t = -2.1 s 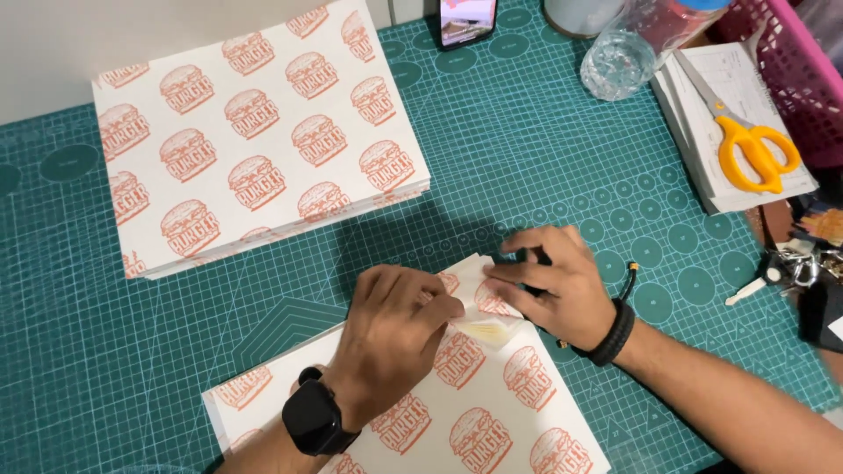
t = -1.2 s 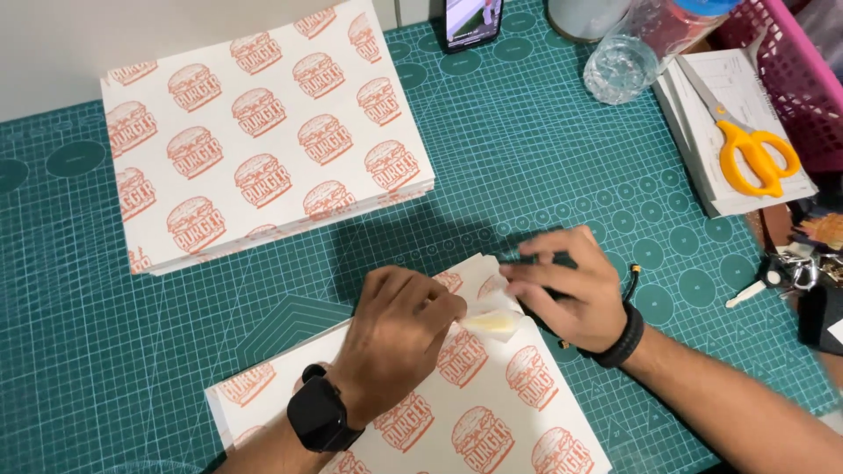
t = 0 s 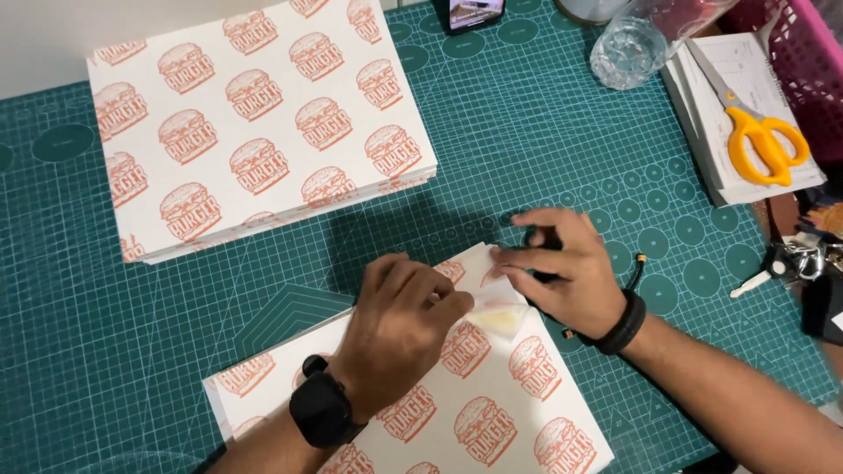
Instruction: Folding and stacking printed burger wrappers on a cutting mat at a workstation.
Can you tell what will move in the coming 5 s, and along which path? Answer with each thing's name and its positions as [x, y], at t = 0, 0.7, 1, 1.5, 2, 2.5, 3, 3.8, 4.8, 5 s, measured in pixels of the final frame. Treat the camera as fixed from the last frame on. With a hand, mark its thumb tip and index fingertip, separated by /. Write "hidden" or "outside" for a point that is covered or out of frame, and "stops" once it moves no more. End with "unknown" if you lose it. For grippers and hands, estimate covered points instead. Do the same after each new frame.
right hand: [503, 266]/[499, 256] [494, 276]/[495, 265] [501, 284]/[498, 273] [508, 256]/[497, 254] [497, 268]/[498, 263] [499, 267]/[495, 262] [509, 273]/[502, 274] [508, 266]/[502, 260] [513, 284]/[506, 276] [498, 271]/[496, 256]

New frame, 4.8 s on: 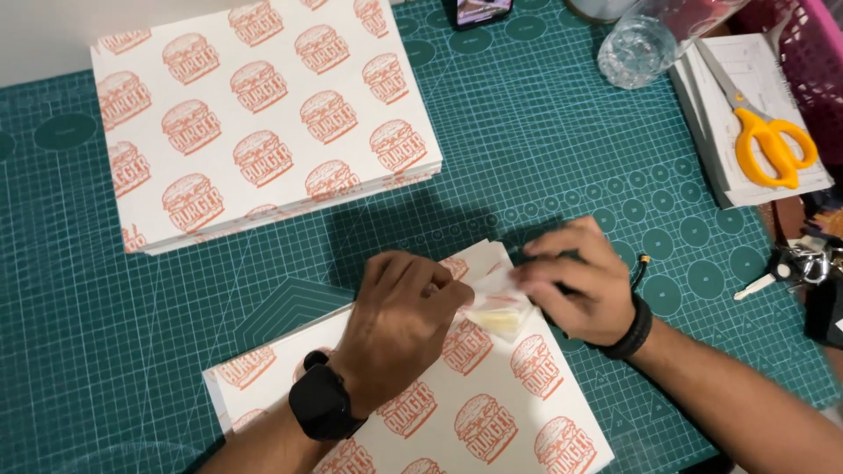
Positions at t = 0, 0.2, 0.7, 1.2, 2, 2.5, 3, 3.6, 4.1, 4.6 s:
right hand: [518, 281]/[512, 273] [503, 268]/[501, 253] [511, 281]/[506, 271] [505, 278]/[534, 239] [521, 275]/[509, 265] [521, 270]/[509, 264] [505, 275]/[503, 271] [510, 277]/[508, 270] [508, 278]/[504, 267] [502, 275]/[504, 267]

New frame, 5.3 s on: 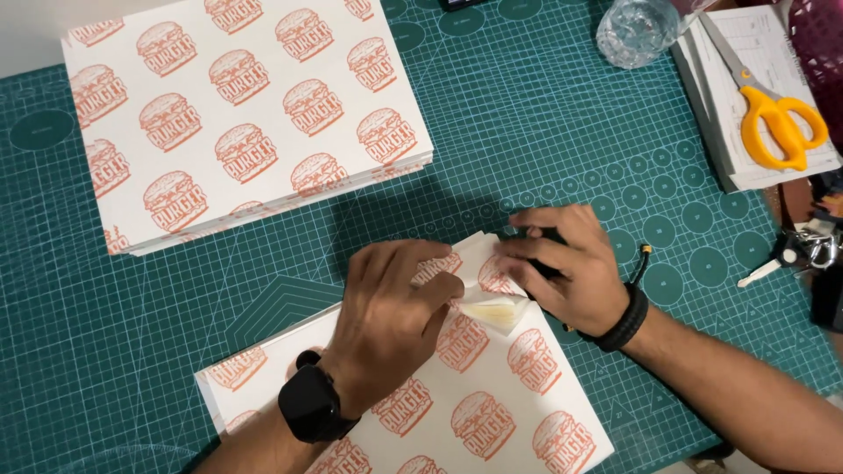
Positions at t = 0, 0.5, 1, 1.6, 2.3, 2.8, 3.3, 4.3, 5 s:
batch of printed burger wrappers: [418, 394] [417, 395] [414, 393] [415, 393] [415, 392] [411, 397] [411, 395] [468, 306] [190, 401]
left hand: [440, 292]/[451, 292] [439, 291]/[454, 296] [445, 290]/[454, 292] [444, 294]/[452, 294] [436, 292]/[451, 294] [450, 290]/[459, 274] [457, 299]/[457, 299] outside outside
right hand: [499, 262]/[500, 252] [508, 272]/[505, 265] [497, 273]/[499, 261] [498, 274]/[497, 264] [519, 280]/[507, 271] [502, 302]/[518, 282] [518, 331]/[510, 306] [545, 249]/[551, 256] [53, 314]/[107, 304]

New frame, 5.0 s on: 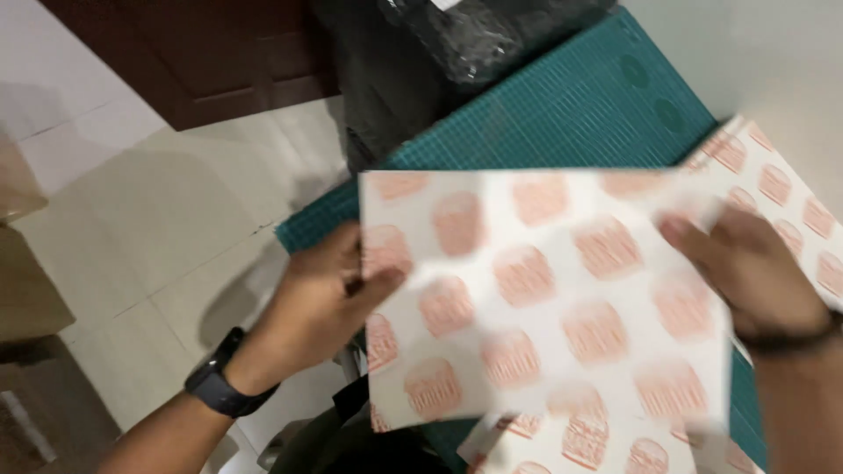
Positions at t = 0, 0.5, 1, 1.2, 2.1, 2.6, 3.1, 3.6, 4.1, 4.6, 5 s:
batch of printed burger wrappers: [543, 295] [444, 235] [536, 229] stops
left hand: [400, 273]/[397, 241] [337, 252]/[248, 179] [299, 261]/[260, 202] [479, 308]/[480, 266] outside/[781, 470] outside outside [734, 469]/[796, 456] [732, 459]/[749, 471] [734, 463]/outside [727, 458]/outside
right hand: [666, 223]/[657, 242] [497, 119]/[535, 123] [710, 241]/[715, 217] [822, 418]/[827, 417] outside outside outside outside outside outside outside

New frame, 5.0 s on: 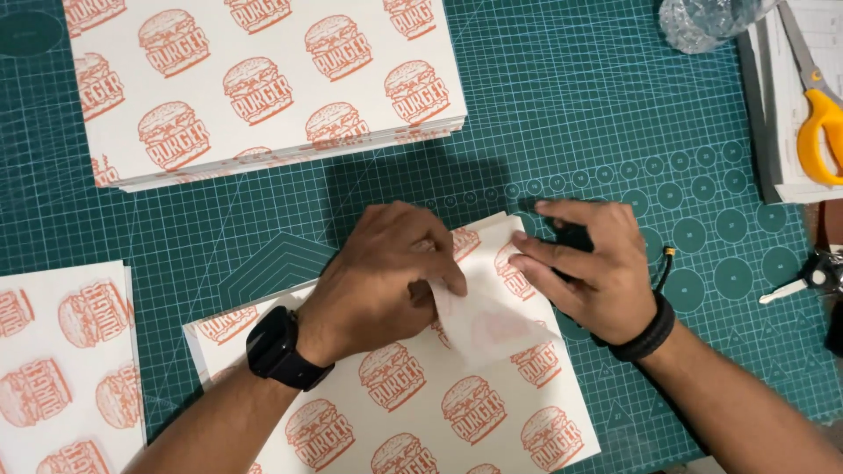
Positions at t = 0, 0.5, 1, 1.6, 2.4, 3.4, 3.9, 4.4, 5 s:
left hand: [432, 284]/[448, 287] [430, 288]/[450, 294] [429, 288]/[446, 291] [426, 289]/[453, 302] [429, 288]/[457, 274] [448, 289]/[473, 232] [433, 286]/[444, 289] [428, 289]/[452, 298] [432, 290]/[454, 275]
right hand: [515, 263]/[518, 242] [516, 261]/[519, 245] [517, 260]/[518, 242] [515, 268]/[517, 254] [528, 260]/[527, 242] [517, 277]/[513, 257] [524, 273]/[522, 261] [519, 274]/[519, 262] [530, 261]/[525, 242]

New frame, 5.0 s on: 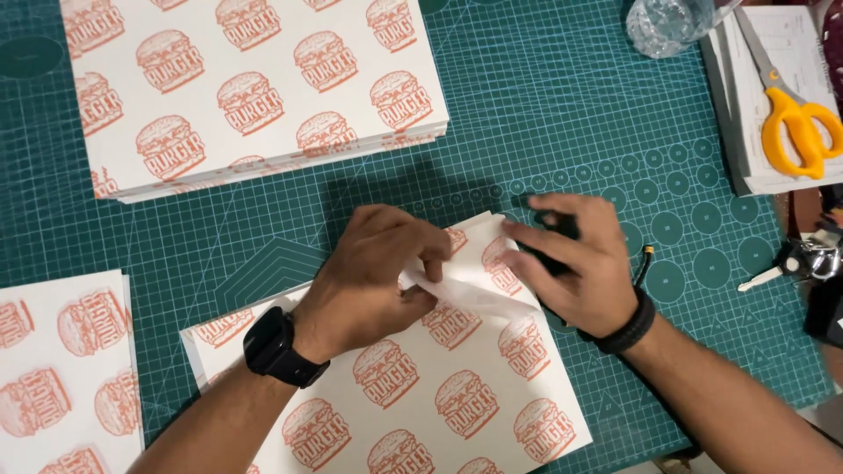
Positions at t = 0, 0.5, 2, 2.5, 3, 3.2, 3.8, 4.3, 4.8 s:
left hand: [421, 287]/[441, 270] [418, 281]/[436, 292] [438, 282]/[433, 289] [432, 279]/[434, 288] [427, 277]/[434, 286] [428, 280]/[447, 240] [428, 286]/[440, 285] [423, 287]/[438, 282] [428, 290]/[442, 293]
right hand: [513, 254]/[508, 237] [506, 264]/[510, 250] [514, 293]/[528, 273] [513, 291]/[536, 267] [512, 289]/[542, 261] [514, 296]/[527, 279] [536, 283]/[528, 267] [511, 282]/[512, 267] [502, 269]/[501, 252]

